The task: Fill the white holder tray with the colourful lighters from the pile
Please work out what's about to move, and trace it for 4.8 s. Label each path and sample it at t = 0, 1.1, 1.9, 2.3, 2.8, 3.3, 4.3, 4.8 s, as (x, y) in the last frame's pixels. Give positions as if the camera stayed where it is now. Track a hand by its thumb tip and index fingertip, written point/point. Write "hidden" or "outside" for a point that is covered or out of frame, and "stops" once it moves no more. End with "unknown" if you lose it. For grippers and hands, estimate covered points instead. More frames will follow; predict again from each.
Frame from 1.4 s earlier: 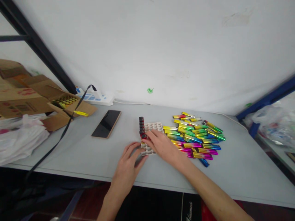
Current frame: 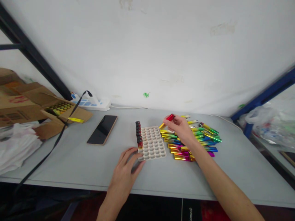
red and gold lighter: (167, 122) (163, 136) (149, 143) (142, 142) (140, 143) stops
red and gold lighter: hidden hidden hidden hidden hidden hidden (197, 120) (189, 125)
right hand: (164, 120)/(164, 122) (159, 127)/(162, 140) (144, 140)/(151, 142) (140, 141)/(145, 144) (139, 150)/(145, 145) (194, 123)/(192, 122) (194, 120)/(193, 120) (187, 129)/(186, 130)

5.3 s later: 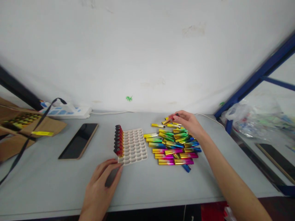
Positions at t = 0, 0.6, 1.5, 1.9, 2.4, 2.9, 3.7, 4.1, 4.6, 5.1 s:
red and gold lighter: (168, 120) (133, 141) (130, 147) (120, 155) (120, 157) stops
red and gold lighter: (190, 127) (190, 127) (190, 127) (190, 127) (190, 127) (190, 127) (193, 126) (185, 130) (166, 137) (143, 153)
left hand: (121, 169)/(121, 165) (118, 170)/(121, 168) (118, 171)/(121, 168) (120, 171)/(122, 170) (119, 171)/(121, 170) (119, 170)/(120, 168) (119, 170)/(119, 167) (119, 169)/(119, 168) (116, 169)/(119, 170) (118, 169)/(120, 171)
right hand: (174, 117)/(173, 117) (125, 137)/(135, 148) (127, 142)/(131, 146) (122, 152)/(127, 154) (119, 160)/(124, 156) (118, 164)/(128, 157) (189, 127)/(192, 126) unknown

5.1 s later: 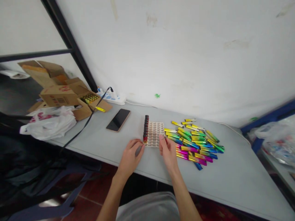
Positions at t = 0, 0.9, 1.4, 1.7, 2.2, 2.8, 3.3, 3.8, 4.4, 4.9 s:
red and gold lighter: (165, 140) (158, 138) (148, 139) (145, 139) (143, 130) stops
pink and gold lighter: hidden hidden hidden hidden (194, 157) (196, 163) (191, 176) stops
left hand: (144, 146)/(145, 148) (144, 147)/(145, 147) (143, 147)/(142, 143) (143, 147)/(142, 144) (144, 147)/(139, 142) (154, 124)/(146, 114) (144, 133)/(139, 123) (148, 132)/(143, 124) (147, 124)/(145, 120) (147, 130)/(142, 120)
right hand: (159, 136)/(160, 148) (153, 137)/(153, 137) (146, 141)/(146, 141) (143, 143)/(145, 144) (178, 125)/(177, 127) (175, 125)/(173, 119) (158, 132)/(156, 131) (158, 132)/(157, 135) (157, 131)/(155, 133) (187, 169)/(188, 164)

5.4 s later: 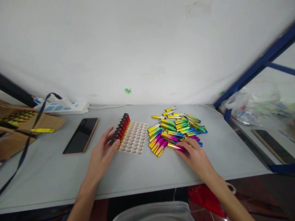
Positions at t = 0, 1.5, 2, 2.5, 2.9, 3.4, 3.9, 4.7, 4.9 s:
silver and gold lighter: (158, 117) (157, 108) (156, 117) (152, 121) (154, 125) (146, 119) (134, 116) (131, 119) (131, 119)
left hand: (119, 139)/(113, 128) (119, 145)/(111, 129) (122, 144)/(113, 130) (123, 144)/(114, 131) (123, 145)/(115, 131) (125, 146)/(116, 132) (126, 146)/(117, 132) (128, 152)/(116, 131) (127, 150)/(115, 131)
right hand: (178, 148)/(176, 145) (155, 108)/(152, 107) (152, 113)/(151, 120) (149, 118)/(149, 128) (152, 117)/(156, 130) (145, 115)/(143, 122) (133, 114)/(136, 117) (131, 124)/(131, 124) (139, 120)/(138, 113)

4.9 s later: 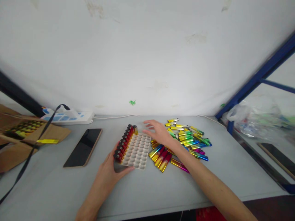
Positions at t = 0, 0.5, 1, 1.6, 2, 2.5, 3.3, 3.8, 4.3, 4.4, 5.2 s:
silver and gold lighter: (173, 120) (173, 121) (170, 124) (161, 122) (151, 132) (153, 136) (138, 133) (136, 132) stops
silver and gold lighter: (171, 124) (171, 124) hidden hidden hidden hidden hidden hidden hidden (172, 126) (157, 131)
right hand: (143, 131)/(142, 124) (171, 125)/(169, 122) (169, 126)/(169, 128) (158, 120)/(159, 123) (148, 128)/(151, 138) (149, 133)/(156, 142) (137, 130)/(142, 136) (134, 132)/(137, 133) (163, 124)/(163, 125) (170, 125)/(170, 125) (156, 121)/(155, 128)

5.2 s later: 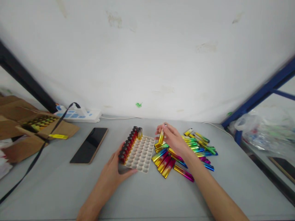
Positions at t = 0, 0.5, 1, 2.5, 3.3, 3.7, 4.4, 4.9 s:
silver and gold lighter: (162, 134) (161, 137) (154, 137) (139, 137) stops
silver and gold lighter: (189, 131) (189, 131) (189, 131) (190, 131) (161, 137) (156, 142) (149, 144) (139, 141)
right hand: (162, 125)/(159, 132) (156, 134)/(161, 144) (149, 137)/(152, 143) (190, 125)/(193, 124) (157, 129)/(156, 130) (149, 137)/(157, 148) (148, 140)/(147, 144) (141, 140)/(141, 142)

